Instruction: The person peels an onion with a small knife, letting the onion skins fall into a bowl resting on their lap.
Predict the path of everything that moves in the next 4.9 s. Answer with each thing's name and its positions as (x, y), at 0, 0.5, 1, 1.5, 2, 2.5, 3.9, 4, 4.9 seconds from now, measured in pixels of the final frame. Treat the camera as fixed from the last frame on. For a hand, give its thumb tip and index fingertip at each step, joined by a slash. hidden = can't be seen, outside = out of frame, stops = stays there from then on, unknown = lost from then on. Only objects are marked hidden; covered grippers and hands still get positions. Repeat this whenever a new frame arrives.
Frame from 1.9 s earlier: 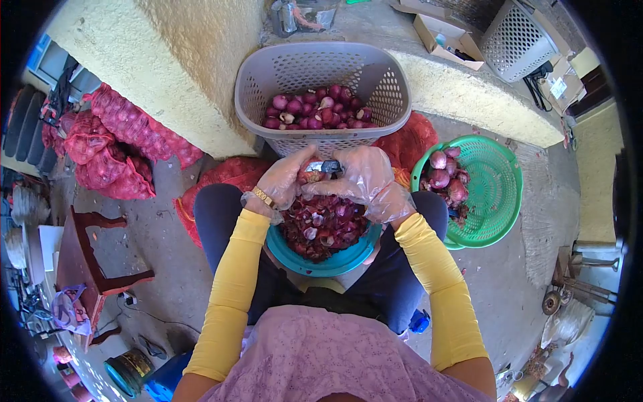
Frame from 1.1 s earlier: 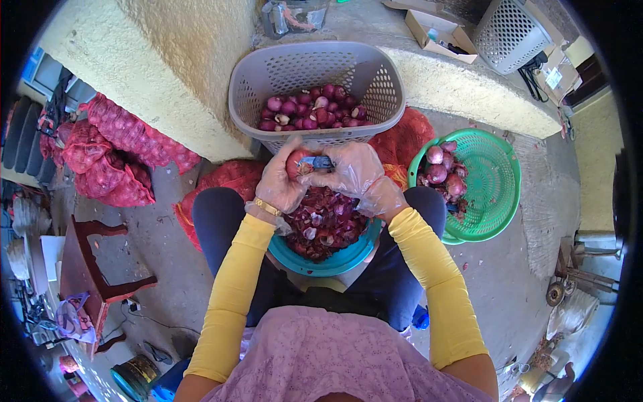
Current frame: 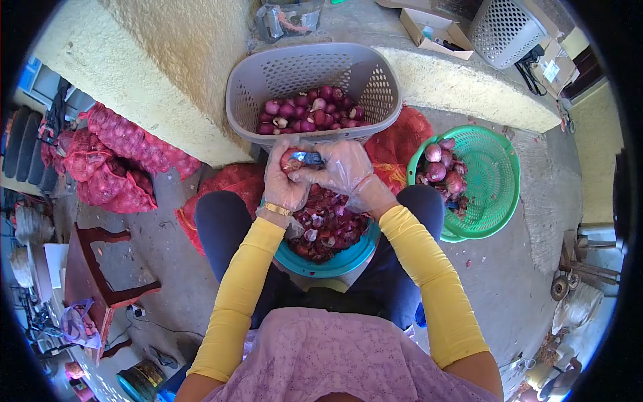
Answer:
red onion: (292, 161) (295, 163) (287, 161) (288, 163) (293, 164) (285, 159) (279, 159) (285, 155) (294, 161)
small blue-handled knife: (309, 158) (314, 160) (305, 159) (306, 161) (312, 160) (306, 160) (300, 163) (305, 158) (334, 128)
left hand: (283, 141)/(290, 140) (291, 140)/(299, 142) (271, 142)/(283, 140) (271, 140)/(280, 145) (280, 134)/(295, 141) (259, 137)/(277, 137) (257, 141)/(276, 138) (259, 135)/(281, 133) (283, 141)/(307, 151)
right hand: (297, 180)/(316, 158) (301, 182)/(315, 158) (289, 175)/(295, 155) (290, 178)/(310, 162) (296, 179)/(312, 156) (289, 173)/(300, 162) (283, 169)/(287, 161) (289, 163)/(292, 152) (329, 137)/(331, 133)

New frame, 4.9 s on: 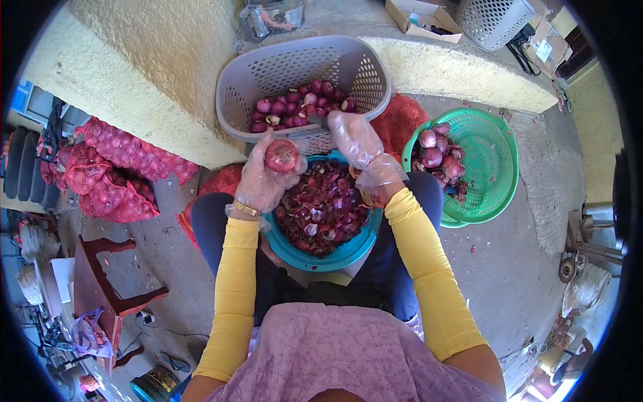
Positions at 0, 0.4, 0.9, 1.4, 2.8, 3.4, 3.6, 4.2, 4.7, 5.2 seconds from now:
red onion: (282, 156) (297, 122) (301, 122) (301, 122) (298, 123) (299, 125) (300, 126) (299, 125) (284, 127) (269, 125)
small blue-handled knife: (321, 121) (347, 149) (336, 133) (321, 133) (311, 123) (310, 125) (311, 126) (332, 142) (333, 109) (325, 100)
left hand: (270, 137)/(295, 145) (305, 130)/(295, 103) (302, 123)/(297, 106) (300, 121)/(294, 105) (299, 121)/(295, 110) (299, 125)/(296, 112) (299, 125)/(295, 113) (305, 129)/(297, 111) (266, 115)/(285, 106) (242, 113)/(277, 105)
right hand: (315, 129)/(320, 125) (337, 151)/(330, 147) (339, 151)/(347, 125) (324, 155)/(330, 131) (305, 162)/(317, 128) (305, 167)/(318, 132) (305, 167)/(318, 132) (332, 161)/(346, 140) (335, 122)/(323, 120) (330, 104)/(312, 107)

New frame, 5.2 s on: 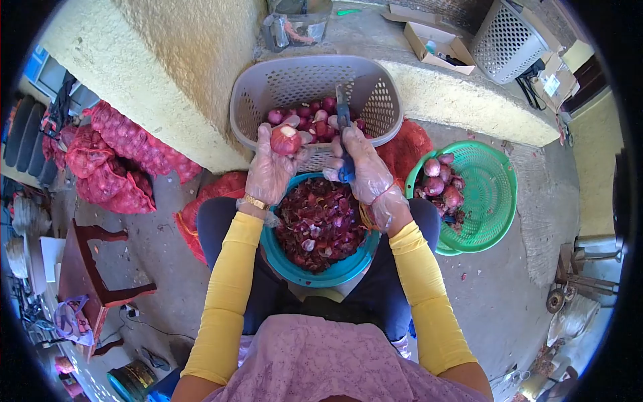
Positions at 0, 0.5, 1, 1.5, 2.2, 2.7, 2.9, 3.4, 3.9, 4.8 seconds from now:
red onion: (285, 140) (284, 141) (290, 141) (304, 145) (306, 147) (296, 141) (297, 140) (299, 147) (303, 150) (304, 152)
small blue-handled knife: (344, 123) (332, 123) (345, 123) (337, 148) (329, 154) (321, 178) (324, 173) (326, 157) stops
left hand: (260, 124)/(295, 120) (260, 124)/(299, 123) (265, 124)/(296, 120) (283, 129)/(314, 122) (286, 134)/(317, 125) (273, 130)/(296, 122) (279, 129)/(295, 118) (285, 135)/(303, 125) (291, 139)/(306, 129) (293, 136)/(310, 129)
right hand: (349, 127)/(329, 127) (338, 133)/(326, 144) (342, 130)/(331, 124) (315, 160)/(333, 153) (310, 162)/(316, 146) (306, 188)/(319, 176) (308, 190)/(321, 173) (310, 171)/(324, 156) (313, 165)/(330, 155) (314, 164)/(318, 156)

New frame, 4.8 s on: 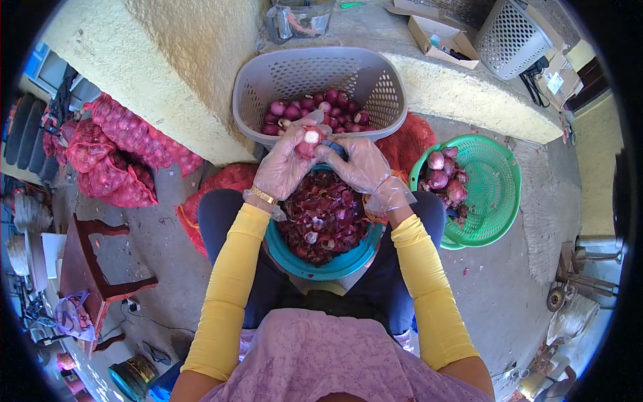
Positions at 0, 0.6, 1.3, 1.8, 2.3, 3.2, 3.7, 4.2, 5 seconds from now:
left hand: (298, 125)/(315, 119) (301, 131)/(311, 118) (302, 132)/(318, 121) (301, 130)/(314, 117) (306, 132)/(318, 120) (302, 138)/(309, 120) (298, 142)/(309, 118) (302, 137)/(309, 118) (303, 142)/(311, 119)

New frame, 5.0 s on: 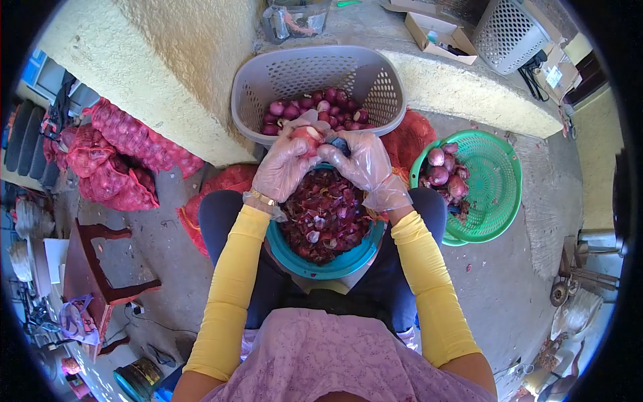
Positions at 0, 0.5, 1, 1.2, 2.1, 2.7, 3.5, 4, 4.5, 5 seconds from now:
red onion: (306, 140) (306, 140) (309, 153) (307, 154) (307, 145) (305, 154) (307, 147) stops
small blue-handled knife: (338, 145) (334, 143) (331, 147) (327, 151) (331, 145) (327, 153) (335, 142) (337, 147) (326, 158) (322, 171)
left hand: (302, 142)/(309, 118) (306, 143)/(313, 115) (300, 129)/(318, 132) (297, 129)/(315, 135) (290, 127)/(316, 127) (295, 131)/(311, 134) (286, 123)/(313, 124) (297, 125)/(319, 127) (297, 129)/(308, 130) (305, 139)/(307, 127)
right hand: (320, 155)/(327, 144) (320, 148)/(331, 147) (318, 150)/(318, 150) (313, 155)/(313, 153) (313, 154)/(325, 146) (310, 160)/(313, 153) (313, 161)/(335, 147) (318, 148)/(318, 145) (307, 165)/(314, 155) (304, 184)/(316, 171)

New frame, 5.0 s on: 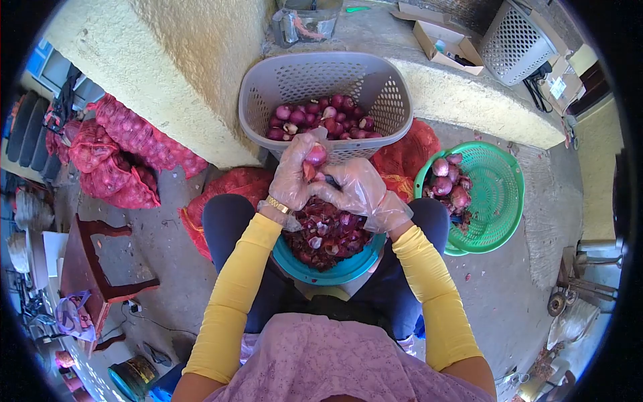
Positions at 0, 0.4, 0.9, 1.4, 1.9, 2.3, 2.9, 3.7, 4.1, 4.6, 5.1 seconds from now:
red onion: (315, 155) (300, 146) (297, 140) (299, 143) (304, 145) (317, 151) stops
small blue-handled knife: (330, 180) (328, 197) (335, 181) (339, 184) (334, 180) (343, 157) (341, 158) (341, 156) (341, 158) (342, 155) (340, 161)
left hand: (314, 146)/(316, 134) (284, 126)/(304, 125) (278, 123)/(297, 120) (287, 130)/(302, 124) (293, 131)/(309, 124) (300, 130)/(327, 133) (303, 134)/(330, 137) (305, 133)/(332, 136) (304, 135)/(329, 138) (303, 134)/(330, 135) (300, 136)/(323, 138)
right hand: (312, 192)/(324, 179) (313, 212)/(329, 199) (324, 197)/(342, 182) (327, 195)/(343, 189) (325, 203)/(336, 178) (326, 173)/(336, 147) (325, 169)/(335, 152) (325, 170)/(334, 150) stops

